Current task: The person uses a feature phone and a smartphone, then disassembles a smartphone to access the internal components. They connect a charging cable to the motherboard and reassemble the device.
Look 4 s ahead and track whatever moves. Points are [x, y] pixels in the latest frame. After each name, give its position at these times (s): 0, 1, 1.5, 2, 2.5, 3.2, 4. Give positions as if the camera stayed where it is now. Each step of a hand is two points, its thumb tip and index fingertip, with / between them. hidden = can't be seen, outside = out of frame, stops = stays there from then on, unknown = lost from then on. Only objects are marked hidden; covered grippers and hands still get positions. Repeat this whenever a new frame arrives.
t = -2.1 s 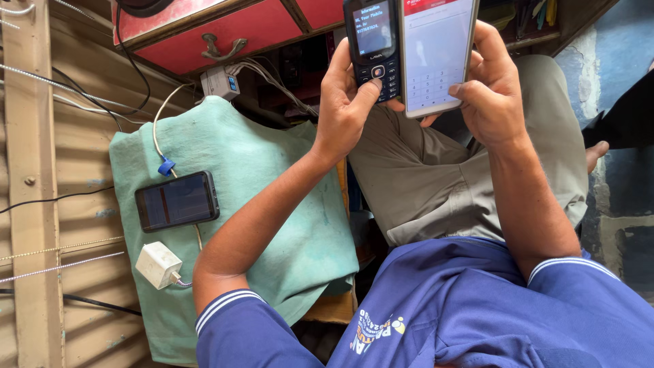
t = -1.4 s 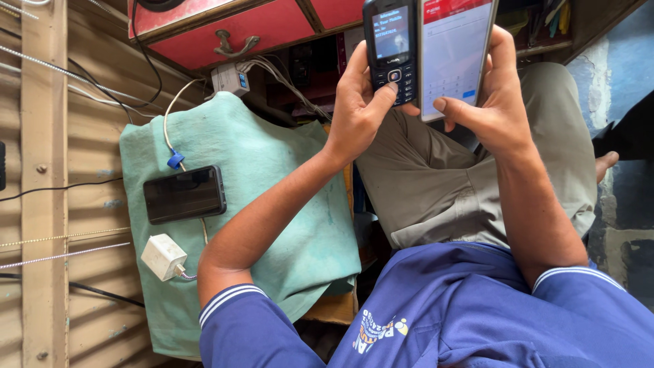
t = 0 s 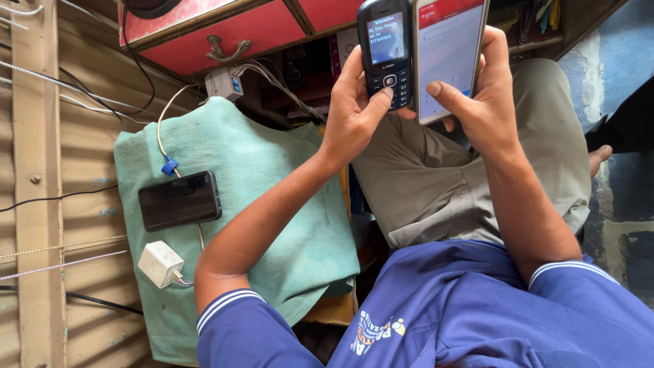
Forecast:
black keypad feature phone: [386, 54] [382, 53] [384, 54] [382, 53] [385, 54] [367, 44] hidden
white smartphone in a pale case: [449, 56] [447, 55] [446, 56] [446, 55] [449, 56] [447, 44] [487, 17]
left hand: [389, 88]/[390, 49] [387, 84]/[389, 45] [386, 86]/[387, 44] [384, 86]/[387, 45] [388, 86]/[389, 44] [384, 62]/[374, 32] unknown
right hand: [431, 85]/[462, 41] [454, 87]/[465, 34] [428, 99]/[462, 35] [455, 96]/[466, 34] [445, 85]/[466, 37] [460, 81]/[464, 36] [494, 59]/[499, 15]

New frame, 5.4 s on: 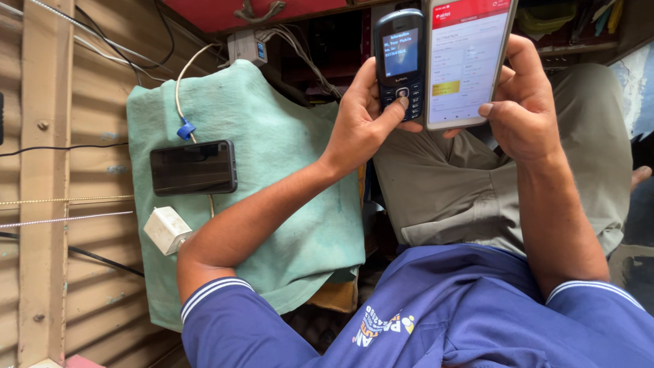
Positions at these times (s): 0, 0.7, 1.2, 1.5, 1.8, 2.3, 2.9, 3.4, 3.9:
black keypad feature phone: [401, 65] [396, 68] [398, 68] [394, 69] [390, 71] [395, 69] [393, 70] [390, 70] [386, 72]
white smartphone in a pale case: [467, 59] [463, 64] [463, 62] [458, 64] [453, 64] [458, 62] [455, 63] [451, 64] [444, 61]
left hand: [405, 98]/[407, 70] [403, 101]/[405, 74] [404, 101]/[408, 69] [401, 103]/[403, 65] [399, 104]/[400, 66] [403, 102]/[404, 66] [399, 102]/[401, 65] [397, 103]/[399, 66] [394, 103]/[395, 64]
right hand: [487, 109]/[489, 41] [485, 112]/[487, 44] [485, 111]/[490, 40] [480, 111]/[486, 40] [479, 113]/[485, 44] [480, 111]/[487, 42] [476, 109]/[483, 43] [472, 110]/[479, 43] [464, 108]/[474, 44]

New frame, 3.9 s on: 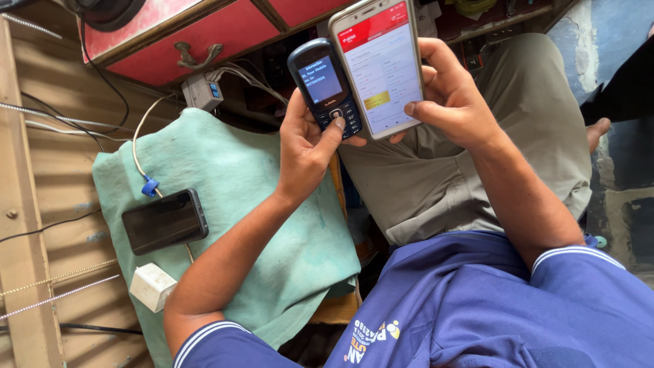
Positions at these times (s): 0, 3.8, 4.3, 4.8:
white smartphone in a pale case: [378, 67] outside [446, 20] [408, 50]
right hand: [409, 107]/[401, 46] [496, 39]/outside [465, 68]/[452, 9] [429, 84]/[412, 41]

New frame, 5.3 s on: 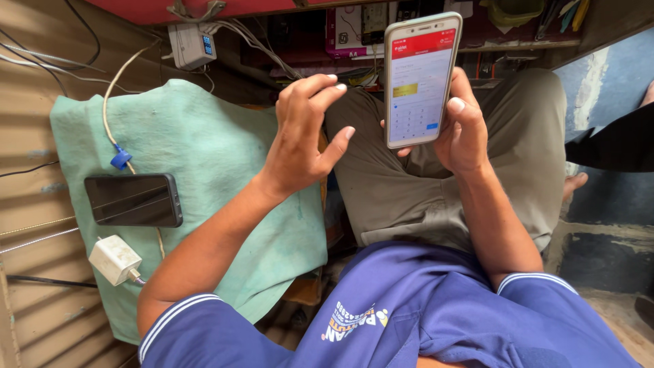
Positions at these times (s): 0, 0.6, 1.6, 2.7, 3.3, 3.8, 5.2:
white smartphone in a pale case: [421, 81] [400, 96] [413, 104] [437, 87] [433, 81] [440, 88] [436, 87]
left hand: [349, 132]/[340, 90] [379, 174]/[386, 136] [363, 189]/[362, 138] [372, 190]/[384, 139] [373, 149]/[383, 126] [359, 139]/[378, 131] [351, 132]/[375, 125]
right hand: [454, 99]/[427, 72] [444, 123]/[421, 85] [439, 128]/[430, 93] [448, 133]/[451, 79] [444, 146]/[449, 64] [430, 142]/[454, 72] [451, 147]/[456, 69]

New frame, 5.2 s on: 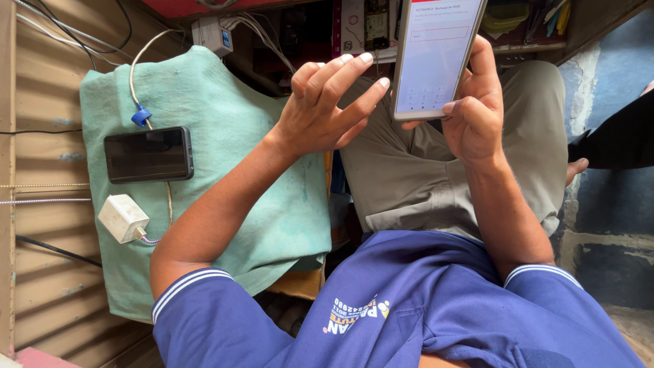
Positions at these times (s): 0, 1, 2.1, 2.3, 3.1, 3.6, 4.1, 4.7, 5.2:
white smartphone in a pale case: [436, 51] [461, 46] [406, 71] [396, 82] [432, 44] [435, 42] [431, 42] [491, 16] [556, 14]
left hand: [357, 101]/[380, 86] [345, 163]/[336, 143] [349, 165]/[338, 146] [345, 163]/[337, 142] [330, 161]/[327, 134] [330, 162]/[327, 134] [330, 161]/[326, 134] [346, 155]/[344, 130] unknown
right hand: [452, 108]/[454, 35] [467, 65]/[465, 49] [423, 84]/[411, 66] [423, 90]/[404, 71] [451, 68]/[443, 30] [453, 67]/[446, 31] [450, 68]/[444, 29] [501, 52]/[503, 4] [557, 55]/outside

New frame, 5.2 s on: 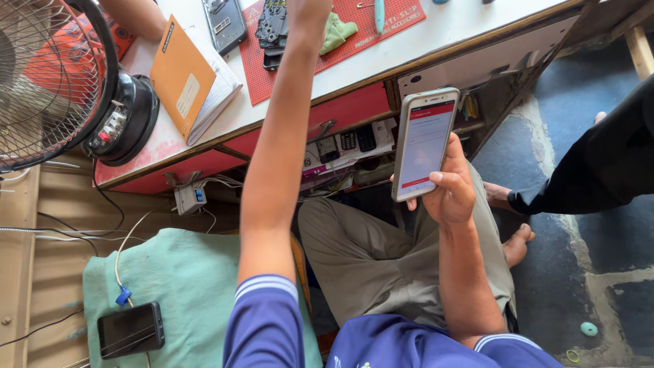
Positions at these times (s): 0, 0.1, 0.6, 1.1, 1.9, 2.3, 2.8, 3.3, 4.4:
white smartphone in a pale case: [425, 144] [433, 143] [429, 140] [417, 138] [460, 119] [463, 124] [423, 150] [330, 178] [294, 161]
orange banknotes: hidden hidden [341, 53] [332, 129] [304, 126] [314, 126] hidden hidden hidden
red cash drawer with metal handle: [315, 122] [315, 122] [315, 122] [307, 124] [315, 167] [316, 164] [311, 123] [306, 126] [306, 126]
right hand: [437, 174]/[431, 130] [443, 172]/[437, 130] [438, 171]/[433, 129] [426, 173]/[423, 131] [469, 156]/[462, 115] [472, 159]/[465, 115] [446, 145]/[423, 140] [327, 154]/[322, 153] [320, 172]/[319, 165]

